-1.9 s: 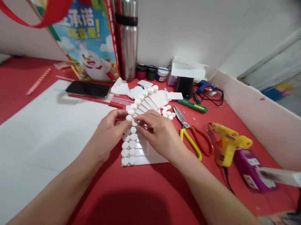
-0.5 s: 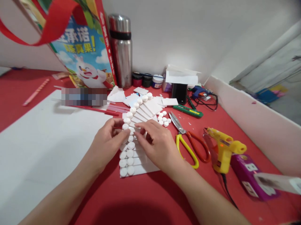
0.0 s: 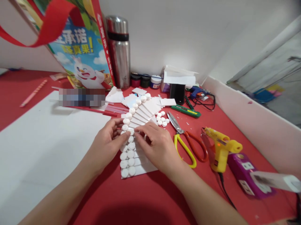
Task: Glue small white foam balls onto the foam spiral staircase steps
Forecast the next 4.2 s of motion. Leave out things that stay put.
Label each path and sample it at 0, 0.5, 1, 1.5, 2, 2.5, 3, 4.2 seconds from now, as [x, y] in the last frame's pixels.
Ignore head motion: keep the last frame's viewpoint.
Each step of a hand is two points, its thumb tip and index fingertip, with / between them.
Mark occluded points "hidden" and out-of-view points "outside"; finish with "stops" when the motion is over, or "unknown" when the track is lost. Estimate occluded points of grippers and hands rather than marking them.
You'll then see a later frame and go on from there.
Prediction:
left hand: [132, 130]/[128, 121] [132, 132]/[128, 121] [129, 126]/[129, 120] [133, 132]/[129, 121] [132, 128]/[129, 121] [134, 133]/[128, 122] [133, 131]/[128, 121] [128, 122]/[124, 118]
right hand: [137, 133]/[134, 134] [135, 135]/[132, 134] [137, 135]/[134, 133] [135, 136]/[131, 135] [138, 134]/[134, 134] [134, 136]/[131, 133] [140, 138]/[135, 142] [170, 116]/[166, 116]

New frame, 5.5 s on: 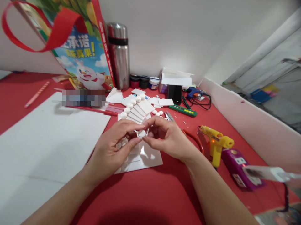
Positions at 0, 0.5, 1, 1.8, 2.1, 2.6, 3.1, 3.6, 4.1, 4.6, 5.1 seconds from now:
yellow hot glue gun: [217, 143] [217, 143] [217, 143] [217, 143] [217, 143] [217, 143] [217, 143] [211, 141] [250, 129] [182, 133] [177, 134]
small white foam ball: [142, 133] [135, 129] [141, 135] [140, 135] [140, 134] [139, 134] [139, 134] [139, 135] [133, 129] [131, 126] [130, 124]
left hand: [139, 139]/[145, 128] [138, 133]/[136, 129] [139, 135]/[141, 139] [141, 137]/[141, 134] [140, 137]/[142, 132] [140, 136]/[140, 131] [141, 137]/[140, 133] [138, 138]/[140, 132] [134, 131]/[136, 129] [132, 126]/[135, 128] [129, 126]/[130, 121]
right hand: [145, 140]/[144, 131] [147, 129]/[145, 123] [140, 141]/[141, 133] [142, 143]/[141, 132] [143, 137]/[146, 131] [153, 125]/[155, 129] [220, 160]/[226, 159] [201, 146]/[213, 153] [219, 138]/[211, 143] [175, 138]/[166, 141] [171, 137]/[162, 145]

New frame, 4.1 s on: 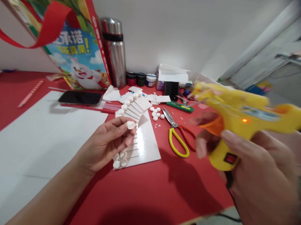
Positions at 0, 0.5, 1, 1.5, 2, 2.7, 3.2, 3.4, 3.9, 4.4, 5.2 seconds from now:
yellow hot glue gun: hidden [175, 126] [169, 126] [164, 129] [164, 129] [165, 130] [168, 128] [168, 128] [168, 129] [168, 128] [215, 130]
small white foam ball: [131, 125] [128, 122] [127, 120] [128, 120] [127, 121] [128, 120] [128, 120] [129, 122] [129, 121] [127, 119] [127, 119]
left hand: [131, 126]/[133, 125] [129, 122]/[132, 124] [127, 122]/[127, 118] [128, 122]/[128, 116] [128, 122]/[128, 116] [127, 122]/[127, 116] [128, 123]/[127, 116] [128, 124]/[128, 116] [128, 123]/[128, 116] [127, 122]/[125, 116] [127, 121]/[125, 116]
right hand: [213, 129]/[205, 135] [171, 132]/[163, 135] [168, 130]/[159, 138] [164, 138]/[159, 149] [162, 137]/[159, 148] [161, 139]/[160, 150] [164, 136]/[161, 148] [163, 137]/[159, 147] [162, 138]/[164, 151] [161, 139]/[162, 151] [202, 131]/[207, 142]

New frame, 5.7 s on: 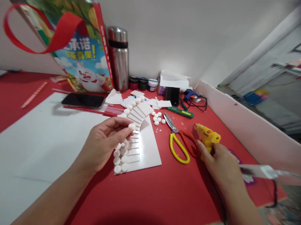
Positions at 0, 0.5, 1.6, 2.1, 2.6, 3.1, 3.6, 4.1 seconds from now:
small white foam ball: [132, 127] [136, 133] [135, 134] [131, 124] [131, 123] [130, 124] stops
left hand: [132, 129]/[130, 123] [137, 136]/[138, 133] [133, 137]/[136, 134] [120, 120]/[120, 120] [128, 131]/[127, 121] [128, 132]/[127, 121] [127, 134]/[127, 121] [128, 131]/[127, 120]
right hand: [198, 141]/[208, 151] [192, 164]/[194, 148] [139, 137]/[137, 134] [131, 128]/[135, 125] [132, 127]/[133, 124] [133, 128]/[132, 125] stops

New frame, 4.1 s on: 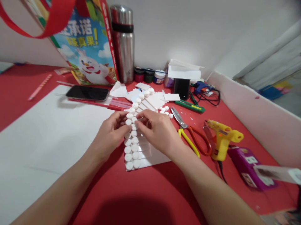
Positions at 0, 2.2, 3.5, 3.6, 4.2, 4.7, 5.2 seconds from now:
small white foam ball: [135, 119] [128, 121] hidden hidden hidden hidden hidden
small white foam ball: [171, 116] [171, 116] [171, 116] [171, 116] [163, 117] [147, 129] [145, 126]
left hand: [134, 126]/[133, 114] [118, 109]/[126, 115] [140, 129]/[140, 136] [139, 129]/[139, 135] [141, 129]/[143, 131] [147, 134]/[146, 127] [140, 128]/[142, 119]
right hand: [138, 122]/[136, 121] [189, 98]/[183, 93] [173, 119]/[171, 115] [173, 118]/[172, 116] [165, 123]/[164, 117] [152, 135]/[147, 129] [159, 126]/[158, 119]

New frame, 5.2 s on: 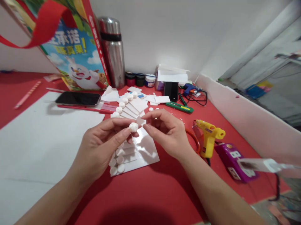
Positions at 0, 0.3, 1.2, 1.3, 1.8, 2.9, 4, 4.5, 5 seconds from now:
yellow hot glue gun: [209, 134] [209, 134] [209, 134] [209, 134] [209, 134] [170, 111] [160, 120] stops
small white foam ball: [134, 128] [135, 130] [123, 130] [125, 131] [111, 106] [113, 112] [119, 115] stops
left hand: [128, 130]/[130, 121] [132, 132]/[132, 127] [121, 130]/[124, 124] [120, 129]/[124, 126] [110, 110]/[109, 101] [113, 113]/[112, 107] [119, 119]/[117, 112] stops
right hand: [145, 127]/[145, 121] [138, 135]/[141, 129] [201, 148]/[198, 153] [230, 160]/[226, 165] [201, 142]/[210, 148] [162, 119]/[156, 123] [151, 131]/[154, 142] [150, 132]/[157, 144] [151, 133]/[157, 143]

